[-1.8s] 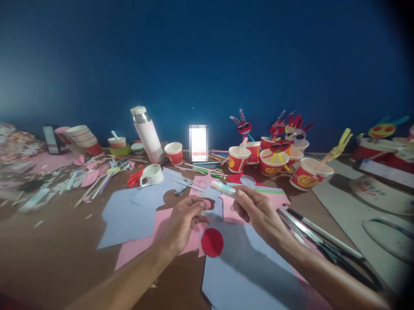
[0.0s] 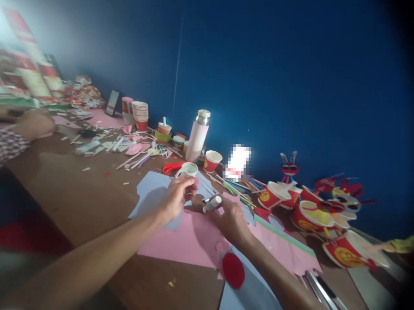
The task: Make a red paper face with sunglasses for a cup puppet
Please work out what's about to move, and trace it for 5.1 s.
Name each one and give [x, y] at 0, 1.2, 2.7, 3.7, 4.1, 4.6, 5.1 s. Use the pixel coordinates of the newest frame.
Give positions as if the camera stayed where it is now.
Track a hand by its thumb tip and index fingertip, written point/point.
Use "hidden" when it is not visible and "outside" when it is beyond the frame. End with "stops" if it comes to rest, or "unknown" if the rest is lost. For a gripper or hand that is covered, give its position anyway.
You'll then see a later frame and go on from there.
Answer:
red paper circle: [233, 270] [233, 270] [232, 267] [256, 253] [257, 253] [257, 255] [256, 256]
small pink paper oval: [195, 183] [232, 231] hidden [267, 254] [265, 251] [265, 253] hidden
left hand: [196, 181]/[195, 183] [232, 228]/[227, 232] [237, 271]/[228, 262] [263, 252]/[253, 254] [263, 253]/[255, 257] [270, 257]/[259, 255] [266, 256]/[256, 259]
right hand: [211, 209]/[209, 206] [251, 241]/[245, 235] [263, 301]/[254, 302] [273, 253]/[274, 262] [271, 254]/[270, 259] [270, 258]/[273, 264] [270, 258]/[273, 267]

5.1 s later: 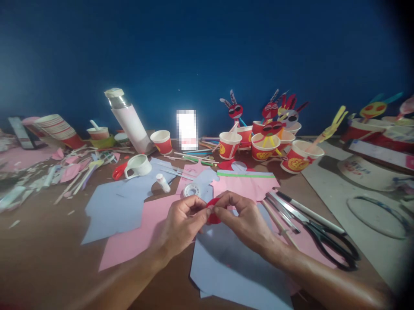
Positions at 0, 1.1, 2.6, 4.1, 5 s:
red paper circle: [214, 211] [219, 223] [158, 219] [193, 223] [197, 224]
small pink paper oval: hidden hidden [153, 215] [191, 216] [191, 218]
left hand: [213, 209]/[208, 216] [216, 221]/[209, 222] [140, 221]/[139, 231] [189, 213]/[196, 214] [217, 224]/[221, 233]
right hand: [217, 209]/[218, 215] [215, 215]/[217, 221] [211, 217]/[205, 223] [229, 207]/[233, 212] [223, 221]/[221, 224]

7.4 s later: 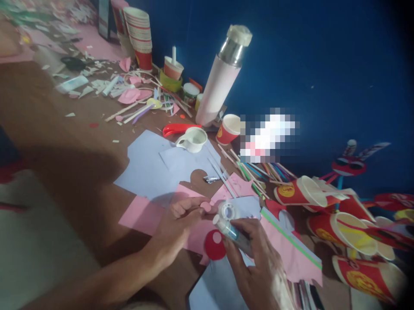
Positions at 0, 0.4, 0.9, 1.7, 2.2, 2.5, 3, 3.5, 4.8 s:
white glue stick: [232, 234] [228, 240] [227, 235] [232, 241] [232, 239] [230, 240] [238, 240] [234, 243] [238, 251]
small pink paper oval: [206, 207] [206, 208] [208, 211] [212, 216] [216, 215] [218, 215] [216, 220] [219, 217] [222, 224]
left hand: [209, 207]/[212, 203] [208, 208]/[213, 204] [207, 219]/[218, 210] [206, 223]/[220, 217] [212, 224]/[221, 214] [215, 227]/[224, 213] [211, 230]/[222, 217] [216, 231]/[227, 216] [220, 236]/[230, 224]
right hand: [230, 237]/[229, 222] [221, 235]/[223, 223] [219, 231]/[222, 223] [225, 237]/[223, 232] [225, 234]/[223, 230] [224, 236]/[222, 231] [230, 235]/[229, 231] [227, 238]/[225, 230] [232, 244]/[229, 239]

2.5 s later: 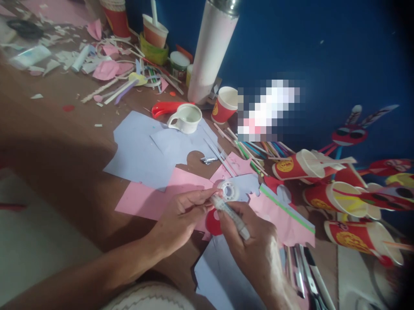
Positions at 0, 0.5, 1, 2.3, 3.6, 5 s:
white glue stick: [231, 217] [238, 216] [234, 220] [240, 227] [250, 222] [228, 217]
small pink paper oval: [217, 194] [216, 199] [219, 196] [222, 203] [212, 209] [238, 238]
left hand: [215, 206]/[224, 192] [211, 209]/[221, 196] [217, 209]/[226, 194] [220, 214]/[230, 202] [215, 207]/[214, 209] [236, 238]/[250, 242]
right hand: [224, 213]/[222, 209] [231, 212]/[229, 209] [228, 215]/[225, 208] [233, 220]/[229, 216] [263, 220]/[246, 220] [242, 226]/[216, 243]

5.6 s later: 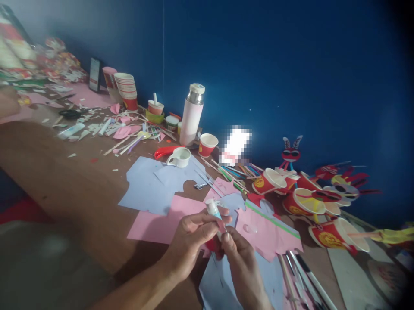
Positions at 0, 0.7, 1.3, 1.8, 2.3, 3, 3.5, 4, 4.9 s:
white glue stick: [217, 218] [219, 223] [219, 224] [219, 226] [226, 249] [222, 256] [207, 190] [205, 187] [206, 186]
small pink paper oval: [221, 226] [223, 229] [222, 229] [225, 245] [229, 271] [222, 274] [206, 227] [206, 227] [214, 248]
clear glue stick cap: [250, 229] [250, 229] [250, 229] [248, 235] [245, 241] [229, 253] [203, 191] stops
left hand: [219, 223]/[227, 230] [222, 226]/[230, 229] [221, 226]/[228, 230] [224, 243]/[227, 254] [227, 268]/[230, 280] [223, 272]/[227, 285] [204, 224]/[209, 229] [204, 224]/[208, 221] [217, 245]/[222, 232]
right hand: [223, 232]/[216, 245] [220, 242]/[222, 242] [216, 240]/[222, 245] [255, 230]/[251, 216] [246, 244]/[240, 235] [233, 257]/[225, 248] [218, 190]/[210, 184] [210, 189]/[205, 176] [226, 246]/[217, 248]

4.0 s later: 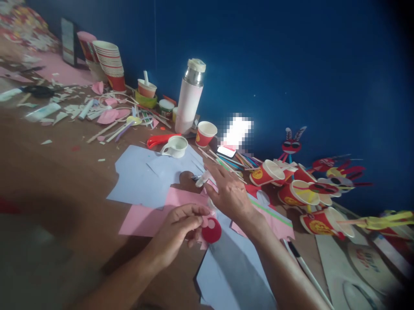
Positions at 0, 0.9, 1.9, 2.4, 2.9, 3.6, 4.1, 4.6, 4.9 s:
small pink paper oval: [204, 221] [213, 243] [218, 231] [218, 230] [218, 231] [220, 228] [221, 229] [219, 230] [230, 238]
left hand: [203, 219]/[207, 216] [217, 240]/[221, 226] [213, 255]/[220, 240] [212, 253]/[219, 240] [212, 255]/[220, 238] [213, 255]/[222, 242] [212, 251]/[224, 243] stops
right hand: [209, 182]/[203, 168] [226, 240]/[217, 243] [224, 228]/[223, 236] [224, 227]/[223, 234] [223, 227]/[223, 233] [226, 224]/[227, 225] [235, 235]/[226, 230] [225, 228]/[223, 232] [240, 236]/[235, 240]

